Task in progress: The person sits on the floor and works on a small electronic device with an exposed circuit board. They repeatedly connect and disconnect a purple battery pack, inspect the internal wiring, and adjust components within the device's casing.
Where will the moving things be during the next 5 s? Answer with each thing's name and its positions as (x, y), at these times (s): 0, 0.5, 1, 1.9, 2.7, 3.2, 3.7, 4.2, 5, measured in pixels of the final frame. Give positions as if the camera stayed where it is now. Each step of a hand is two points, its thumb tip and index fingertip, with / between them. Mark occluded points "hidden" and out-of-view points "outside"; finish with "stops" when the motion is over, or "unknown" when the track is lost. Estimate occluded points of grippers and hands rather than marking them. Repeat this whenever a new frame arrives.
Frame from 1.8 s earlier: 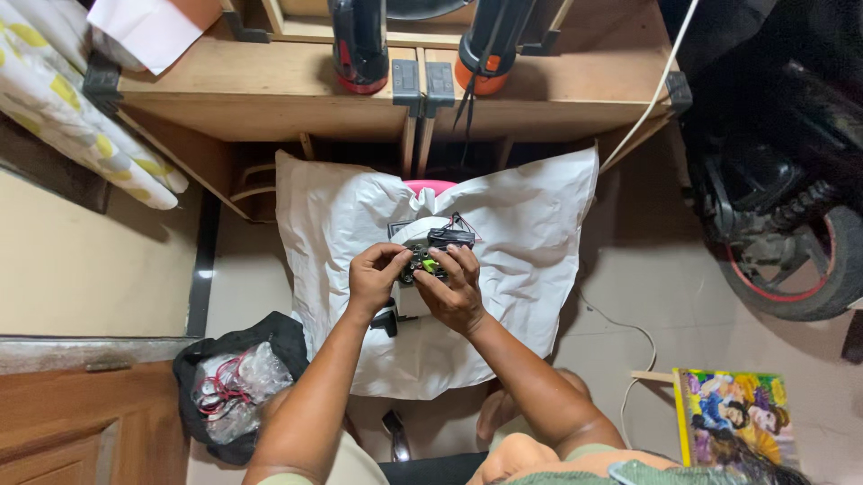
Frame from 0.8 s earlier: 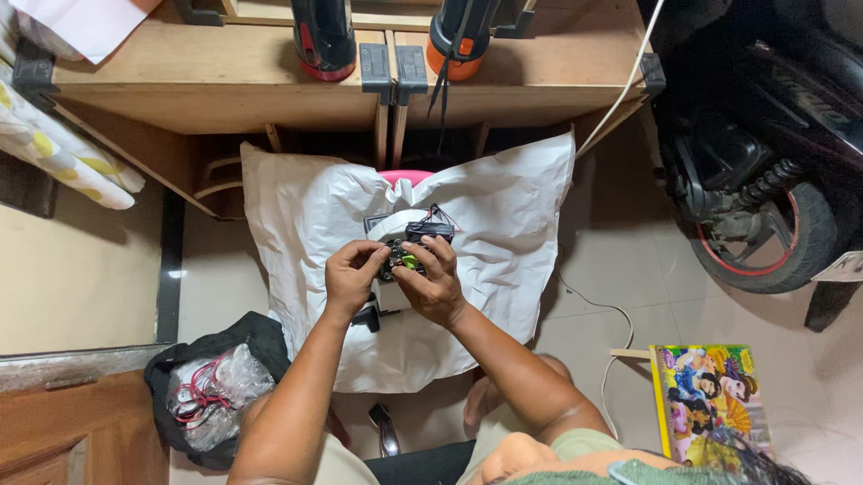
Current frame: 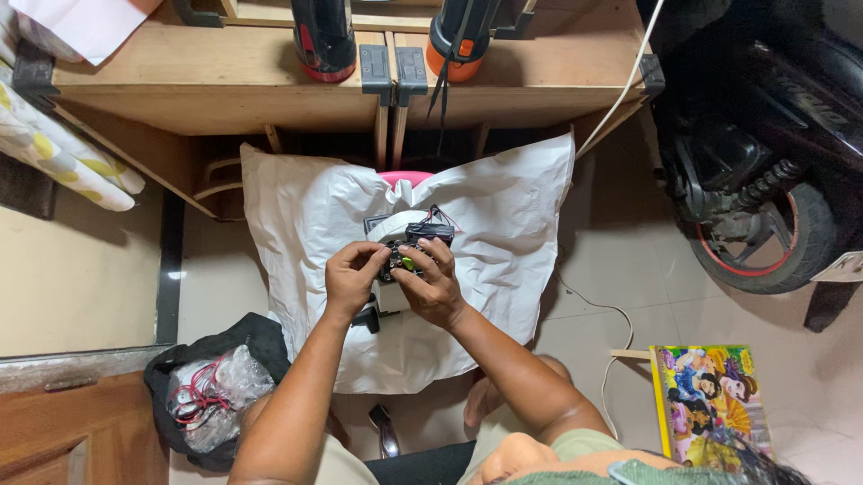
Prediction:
purple battery pack in black holder: (430, 232) (430, 232) (430, 232) (430, 232) (430, 232) (430, 232) (430, 232) (430, 232) (450, 228)
small green screwdriver: (407, 263) (409, 262) (409, 267) (444, 252) (464, 271) hidden hidden hidden (453, 274)
right hand: (403, 276)/(394, 271) (411, 274)/(419, 260) (411, 268)/(409, 260) (439, 250)/(444, 243) (462, 279)/(464, 266) (465, 242)/(469, 244) (431, 269)/(441, 270) (441, 259)/(450, 262) (461, 238)/(460, 220)

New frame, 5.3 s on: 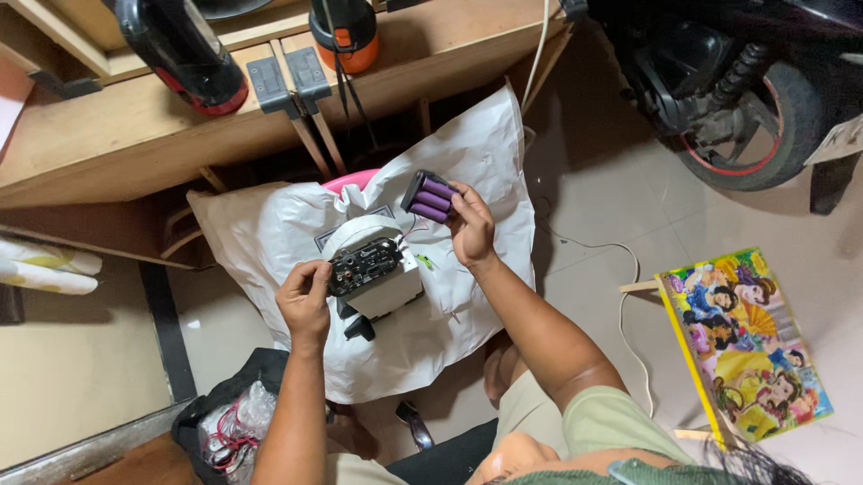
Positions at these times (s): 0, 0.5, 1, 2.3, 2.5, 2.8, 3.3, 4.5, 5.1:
circuit board with black control panel: (364, 267) (360, 260) (355, 255) (367, 291) (366, 295) (361, 294) (370, 291) (367, 284) (368, 281)
purple battery pack in black holder: (430, 198) (456, 219) (428, 232) (425, 218) (423, 225) (409, 231) (402, 231) (400, 229) (428, 197)
left hand: (325, 266)/(328, 265) (319, 265)/(322, 264) (318, 257)/(320, 258) (349, 332)/(345, 320) (351, 338)/(345, 326) (356, 330)/(342, 318) (348, 277)/(337, 257) (337, 289)/(335, 284) (339, 288)/(336, 283)
right hand: (459, 197)/(447, 184) (469, 197)/(446, 194) (443, 215)/(436, 208) (439, 230)/(437, 190) (434, 241)/(426, 191) (415, 239)/(414, 211) (405, 245)/(409, 219) (402, 245)/(411, 221) (433, 204)/(441, 181)

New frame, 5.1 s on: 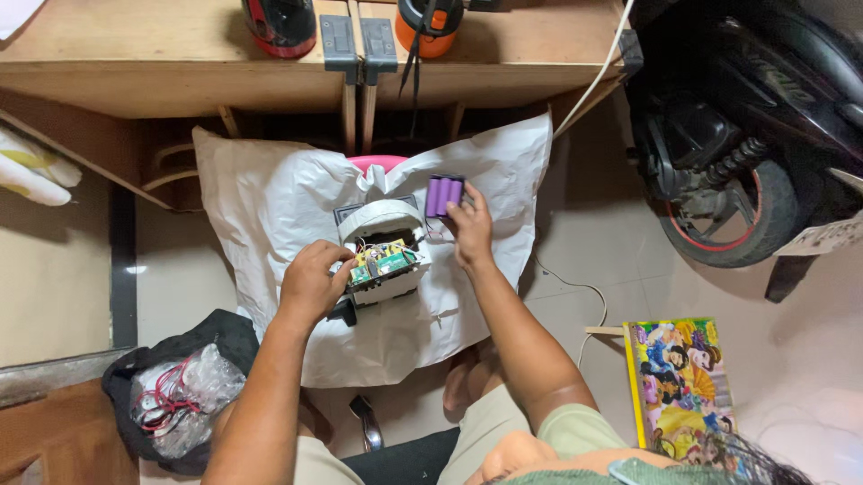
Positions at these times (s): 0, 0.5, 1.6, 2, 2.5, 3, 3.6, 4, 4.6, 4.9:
purple battery pack in black holder: (445, 197) (416, 171) (435, 209) (414, 227) stops
right hand: (451, 204)/(462, 184) (422, 165)/(430, 150) (443, 222)/(447, 189) (420, 239)/(416, 211) (416, 233)/(421, 200) (363, 291)/(404, 245) stops

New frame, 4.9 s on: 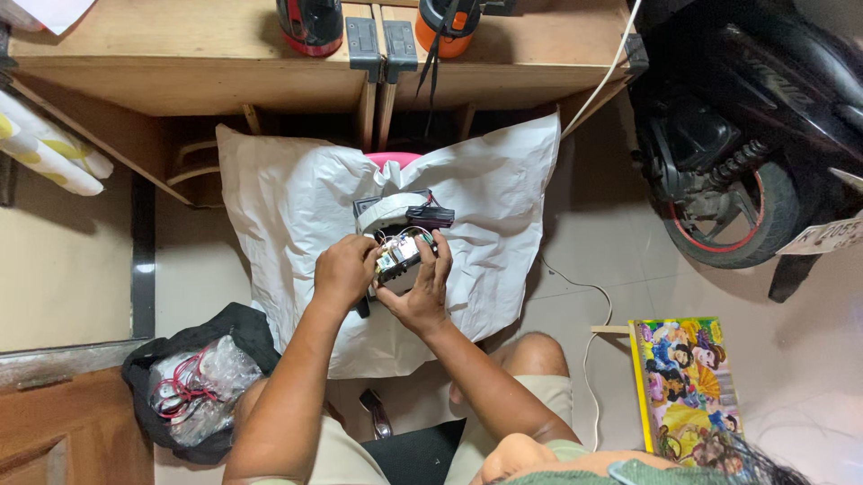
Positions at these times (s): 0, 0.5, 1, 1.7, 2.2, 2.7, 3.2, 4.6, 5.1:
left hand: (378, 250)/(374, 247) (378, 249)/(373, 247) (377, 244)/(373, 244) (379, 248)/(379, 241) (382, 248)/(380, 243) (382, 246)/(380, 242) (381, 243)/(380, 241) (372, 241)/(365, 236) (363, 239)/(372, 235)

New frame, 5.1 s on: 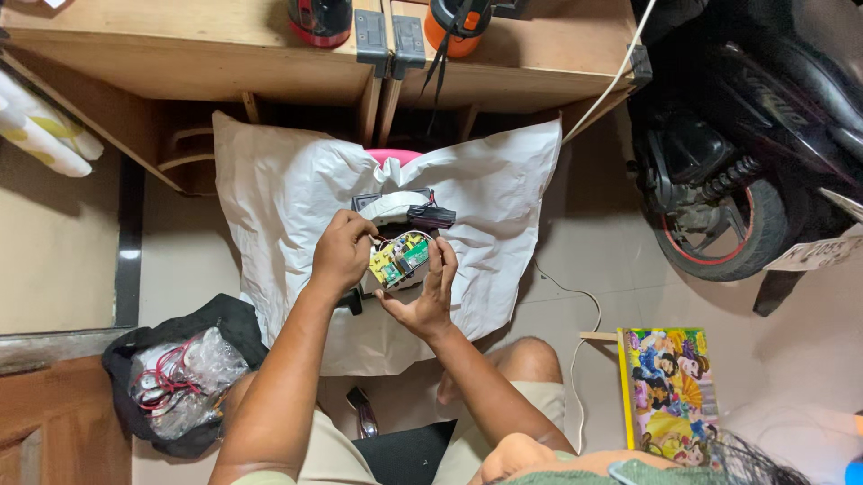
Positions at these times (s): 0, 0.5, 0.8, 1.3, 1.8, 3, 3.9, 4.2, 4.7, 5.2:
circuit board with black control panel: (401, 259) (403, 261) (403, 261) (403, 262) (400, 261) (404, 267) (412, 279) (409, 282) stops
purple battery pack in black holder: (431, 216) (431, 216) (431, 216) (431, 216) (431, 216) (431, 216) (435, 216) (440, 215) (460, 206) (490, 206)
left hand: (364, 236)/(373, 233) (353, 237)/(355, 230) (339, 223)/(340, 211) (335, 223)/(338, 210) (353, 238)/(355, 226) (374, 262)/(376, 257) (381, 279)/(385, 270) (375, 282)/(379, 272) (374, 286)/(378, 269) (371, 291)/(377, 270)
right hand: (379, 293)/(434, 241) (381, 294)/(433, 244) (381, 294)/(433, 245) (380, 295)/(431, 246) (378, 294)/(432, 250) (381, 306)/(439, 259) (444, 227)/(446, 212) (450, 222)/(449, 211) (490, 197)/(465, 193) (513, 195)/(485, 189)

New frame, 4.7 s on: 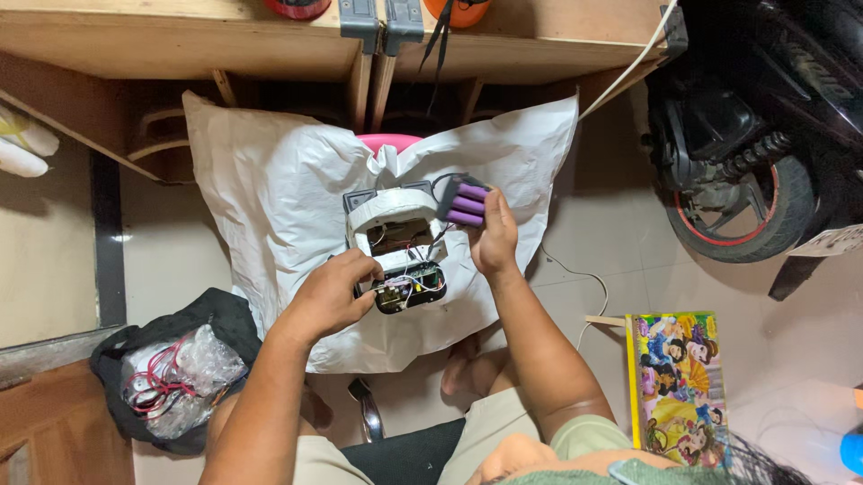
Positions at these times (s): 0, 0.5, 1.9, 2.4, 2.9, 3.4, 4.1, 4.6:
purple battery pack in black holder: (465, 202) (499, 201) (475, 211) stops
left hand: (373, 294)/(377, 275) (369, 300)/(375, 276) (386, 248)/(381, 249) (379, 248)/(370, 245) (371, 249)/(373, 246) (369, 243)/(365, 242) (368, 244)/(359, 240) (368, 248)/(364, 248)
right hand: (499, 189)/(471, 184) (524, 185)/(493, 179) (486, 199)/(473, 194) (484, 200)/(472, 194) (480, 200)/(468, 194) stops

